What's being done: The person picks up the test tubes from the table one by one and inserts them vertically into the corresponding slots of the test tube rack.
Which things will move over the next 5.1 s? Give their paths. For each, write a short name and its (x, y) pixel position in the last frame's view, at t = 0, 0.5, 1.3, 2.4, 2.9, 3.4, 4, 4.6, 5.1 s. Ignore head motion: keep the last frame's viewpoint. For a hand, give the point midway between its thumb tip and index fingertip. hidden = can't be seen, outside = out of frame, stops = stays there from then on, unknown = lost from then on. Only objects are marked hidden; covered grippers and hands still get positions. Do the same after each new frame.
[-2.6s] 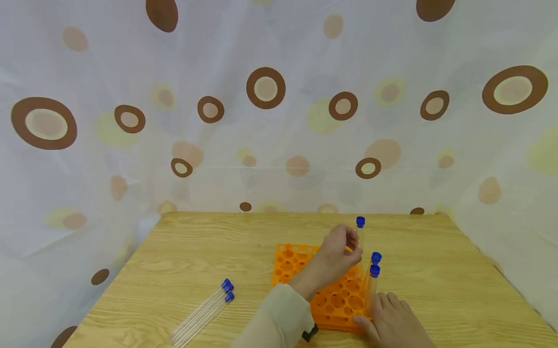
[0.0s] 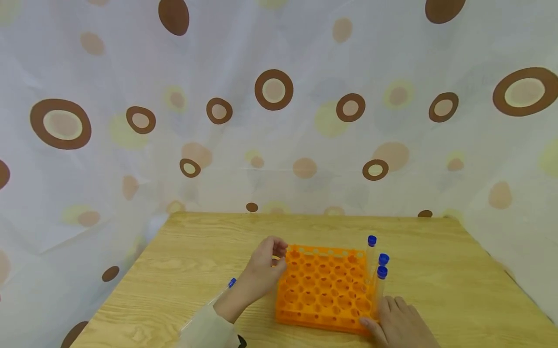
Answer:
clear test tube with blue cap: (208, 306) (208, 306) (208, 306) (208, 307) (208, 306) (207, 302) (207, 292) (221, 281) (240, 274)
left hand: (293, 249) (263, 252) (232, 264) (224, 294) (224, 292) (222, 290) (222, 277) (237, 266) (252, 260)

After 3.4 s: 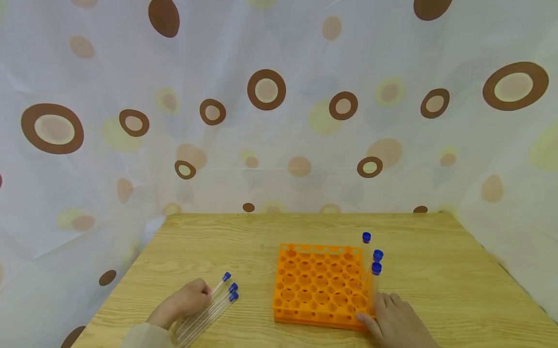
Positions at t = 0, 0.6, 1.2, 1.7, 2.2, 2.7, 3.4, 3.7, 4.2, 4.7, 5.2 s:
clear test tube with blue cap: (204, 303) (203, 293) (218, 281) (236, 274) (256, 273) (278, 270) (310, 266) (325, 268) (344, 272) (352, 285) (353, 291)
left hand: (220, 291) (219, 278) (233, 266) (249, 260) (268, 259) (286, 257) (317, 256) (332, 257) (348, 263) (356, 276) (357, 282)

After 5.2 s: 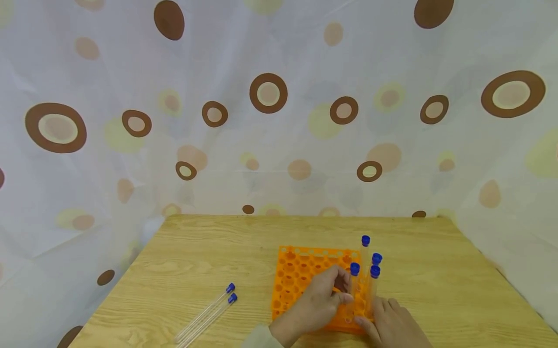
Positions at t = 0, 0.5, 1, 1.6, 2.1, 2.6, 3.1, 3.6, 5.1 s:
clear test tube with blue cap: (204, 313) (204, 313) (204, 313) (204, 313) (204, 313) (204, 313) (204, 313) (205, 313) (207, 301)
left hand: (355, 285) (355, 285) (337, 279) (299, 273) (268, 265) (239, 268) (221, 288) (221, 296) (222, 287)

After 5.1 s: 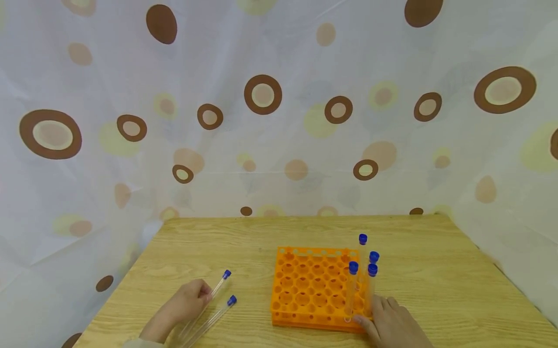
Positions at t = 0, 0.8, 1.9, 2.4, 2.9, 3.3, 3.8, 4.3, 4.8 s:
clear test tube with blue cap: (205, 304) (247, 289) (301, 273) (324, 265) (340, 261) (341, 269) (343, 276) (345, 280) (348, 279)
left hand: (221, 290) (260, 278) (309, 263) (330, 258) (347, 254) (348, 262) (350, 269) stops

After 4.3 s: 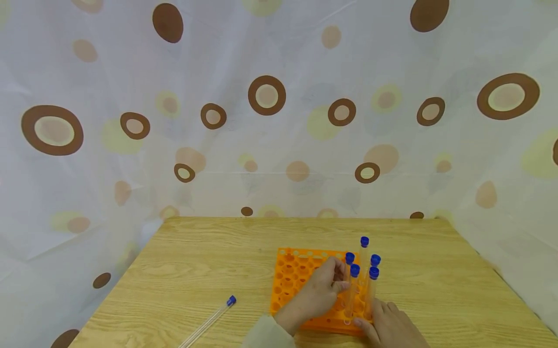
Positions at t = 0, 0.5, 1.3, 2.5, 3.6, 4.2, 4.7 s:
clear test tube with blue cap: (206, 326) (206, 326) (206, 326) (206, 326) (206, 326) (209, 322) (220, 316)
left hand: (351, 274) (353, 273) (310, 267) (241, 279) (222, 317) (225, 313) (236, 306)

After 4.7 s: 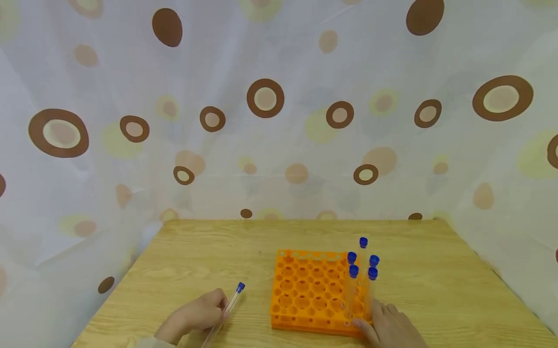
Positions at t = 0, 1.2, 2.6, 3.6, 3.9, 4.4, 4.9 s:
clear test tube with blue cap: (221, 318) (274, 280) (339, 254) (343, 266) stops
left hand: (237, 308) (284, 264) (347, 247) (348, 259) (348, 260) (345, 263) (313, 264)

